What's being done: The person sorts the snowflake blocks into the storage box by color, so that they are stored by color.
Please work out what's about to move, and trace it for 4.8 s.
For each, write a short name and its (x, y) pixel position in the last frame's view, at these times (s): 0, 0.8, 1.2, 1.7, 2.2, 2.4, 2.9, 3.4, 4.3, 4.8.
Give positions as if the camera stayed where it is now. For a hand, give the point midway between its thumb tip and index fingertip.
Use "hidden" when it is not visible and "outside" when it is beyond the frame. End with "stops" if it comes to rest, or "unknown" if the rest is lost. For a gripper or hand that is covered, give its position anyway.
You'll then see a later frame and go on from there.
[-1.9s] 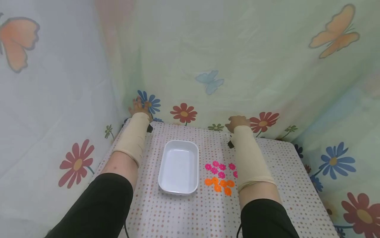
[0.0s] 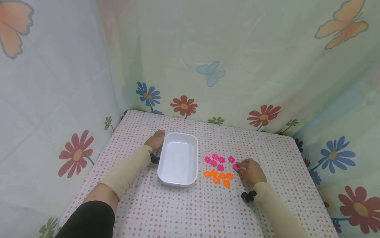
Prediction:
pink snowflake block: (236, 167) (236, 167) (217, 152) (175, 147) stops
pink snowflake block: (231, 159) (231, 159) (231, 159) (231, 159) (231, 159) (231, 159) (231, 159) (232, 160) (200, 145) (183, 147)
left hand: (172, 130) (178, 141) stops
right hand: (245, 167) (246, 168) (225, 152) (184, 145) (183, 145) (183, 146) (233, 152) (241, 160) (210, 142) (191, 145)

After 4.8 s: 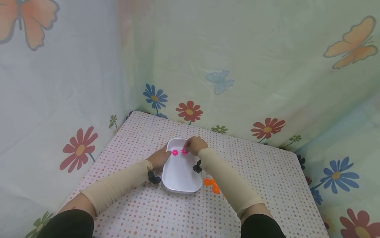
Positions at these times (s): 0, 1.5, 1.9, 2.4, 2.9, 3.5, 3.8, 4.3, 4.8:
pink snowflake block: (223, 169) (223, 169) (223, 169) (223, 169) (224, 170) (197, 148) (187, 156) (187, 159) (187, 160)
right hand: (193, 150) (234, 169) (232, 171) (232, 171) (233, 171) (206, 148) (195, 154) (194, 156) (213, 155)

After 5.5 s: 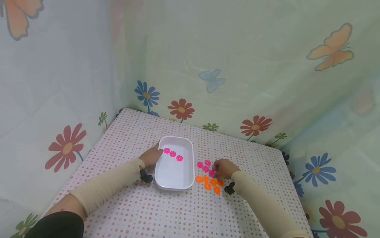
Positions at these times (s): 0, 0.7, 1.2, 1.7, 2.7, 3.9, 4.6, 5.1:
pink snowflake block: (212, 173) (172, 148) (168, 155) (165, 161) stops
pink snowflake block: (207, 163) hidden hidden hidden hidden (208, 162) (208, 154) (173, 158)
right hand: (222, 174) (182, 147) unknown

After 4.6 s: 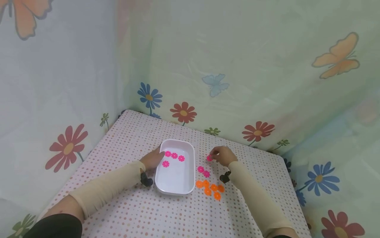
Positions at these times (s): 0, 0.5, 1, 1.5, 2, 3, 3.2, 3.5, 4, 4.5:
pink snowflake block: (210, 158) (173, 161) (173, 163) stops
pink snowflake block: (207, 174) hidden hidden hidden (206, 174) (197, 152) (184, 159) (182, 164) (181, 169) (181, 169)
right hand: (217, 158) (182, 159) unknown

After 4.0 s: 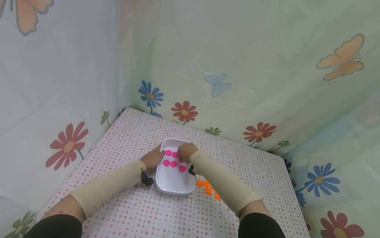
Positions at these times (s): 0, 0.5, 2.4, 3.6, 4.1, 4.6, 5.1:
pink snowflake block: (201, 169) (201, 169) hidden (177, 161) stops
orange snowflake block: (200, 184) (200, 184) (200, 184) (199, 163) (165, 173) stops
right hand: (191, 159) (213, 168) unknown

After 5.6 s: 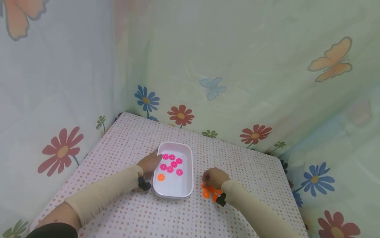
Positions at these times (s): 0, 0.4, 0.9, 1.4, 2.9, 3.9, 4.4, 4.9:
orange snowflake block: (204, 186) (204, 185) (192, 161) (169, 179) stops
orange snowflake block: (212, 190) (212, 190) (212, 190) hidden (212, 190) (178, 180) stops
right hand: (212, 185) (213, 185) (200, 165) (176, 176) (221, 191) (184, 178) (204, 173) (228, 192)

